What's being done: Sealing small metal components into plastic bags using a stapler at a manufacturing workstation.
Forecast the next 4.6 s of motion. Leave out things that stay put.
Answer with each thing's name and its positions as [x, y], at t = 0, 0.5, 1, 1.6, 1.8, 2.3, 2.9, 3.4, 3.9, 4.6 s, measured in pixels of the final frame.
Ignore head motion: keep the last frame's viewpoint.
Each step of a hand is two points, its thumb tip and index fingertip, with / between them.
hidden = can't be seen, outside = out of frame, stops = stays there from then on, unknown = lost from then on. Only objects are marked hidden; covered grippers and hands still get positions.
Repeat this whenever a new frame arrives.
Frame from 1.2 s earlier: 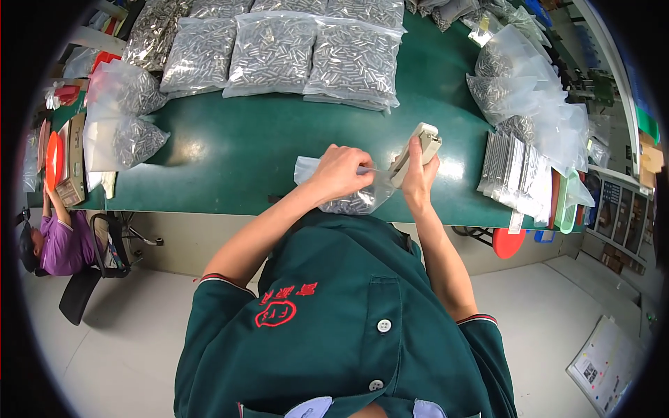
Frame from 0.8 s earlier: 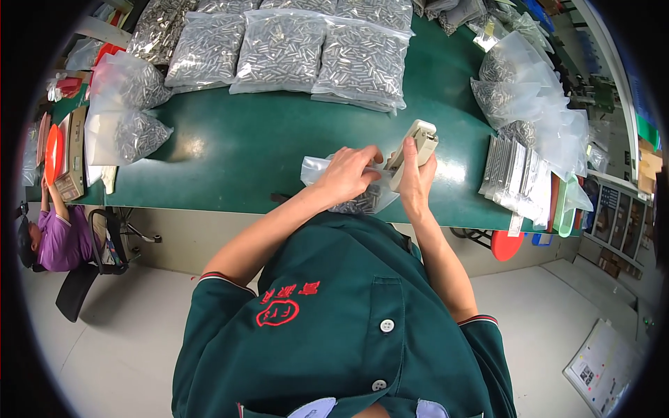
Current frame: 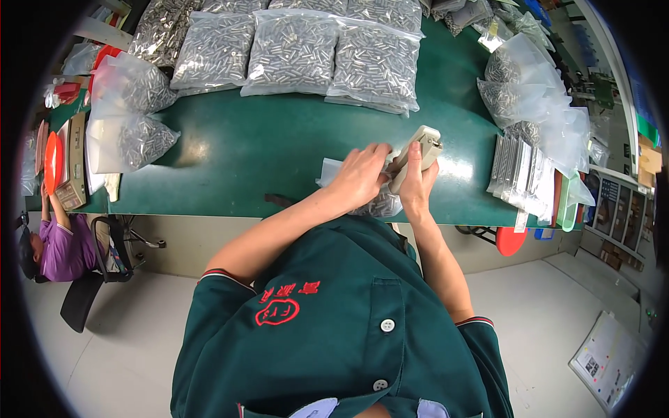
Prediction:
cream stapler: [415, 157] [412, 154] [387, 146] [389, 146] [386, 145] [358, 140] [346, 138] [348, 135] [448, 132] [457, 170]
left hand: [379, 176]/[386, 157] [350, 174]/[350, 167] [349, 172]/[347, 167] [351, 176]/[351, 158] [337, 174]/[335, 164] [327, 172]/[320, 173] [324, 176]/[315, 170] [338, 181]/[326, 165] [335, 170]/[334, 166] [323, 191]/[322, 187]
right hand: [408, 144]/[402, 149] [408, 139]/[403, 145] [380, 131]/[378, 138] [384, 130]/[377, 142] [382, 128]/[376, 140] [349, 126]/[350, 129] [341, 122]/[341, 130] [345, 115]/[340, 127] [441, 122]/[444, 126] [406, 202]/[411, 196]

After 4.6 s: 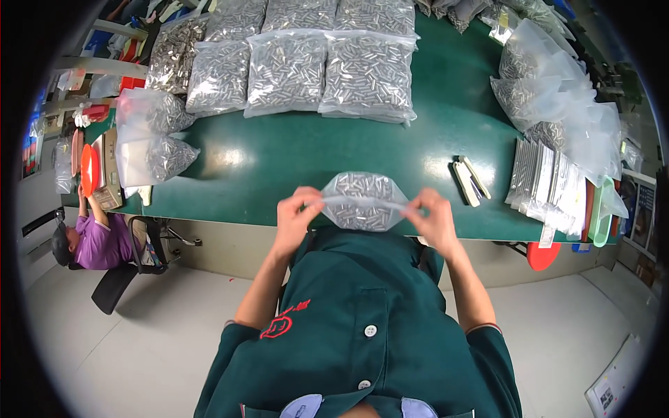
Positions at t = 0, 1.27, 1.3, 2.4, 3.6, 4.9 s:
clear plastic bag of small metal parts: [363, 202] [365, 175] [365, 175] [372, 188] [230, 10] [231, 14]
left hand: [318, 206]/[318, 203] [347, 166]/[330, 169] [346, 162]/[330, 166] [359, 198]/[334, 203] [223, 10]/[209, 7] [262, 30]/[243, 17]
right hand: [402, 217]/[407, 211] [383, 149]/[391, 156] [383, 150]/[389, 157] [397, 171]/[399, 188] [254, 1]/[270, 7] [470, 166]/[466, 163]

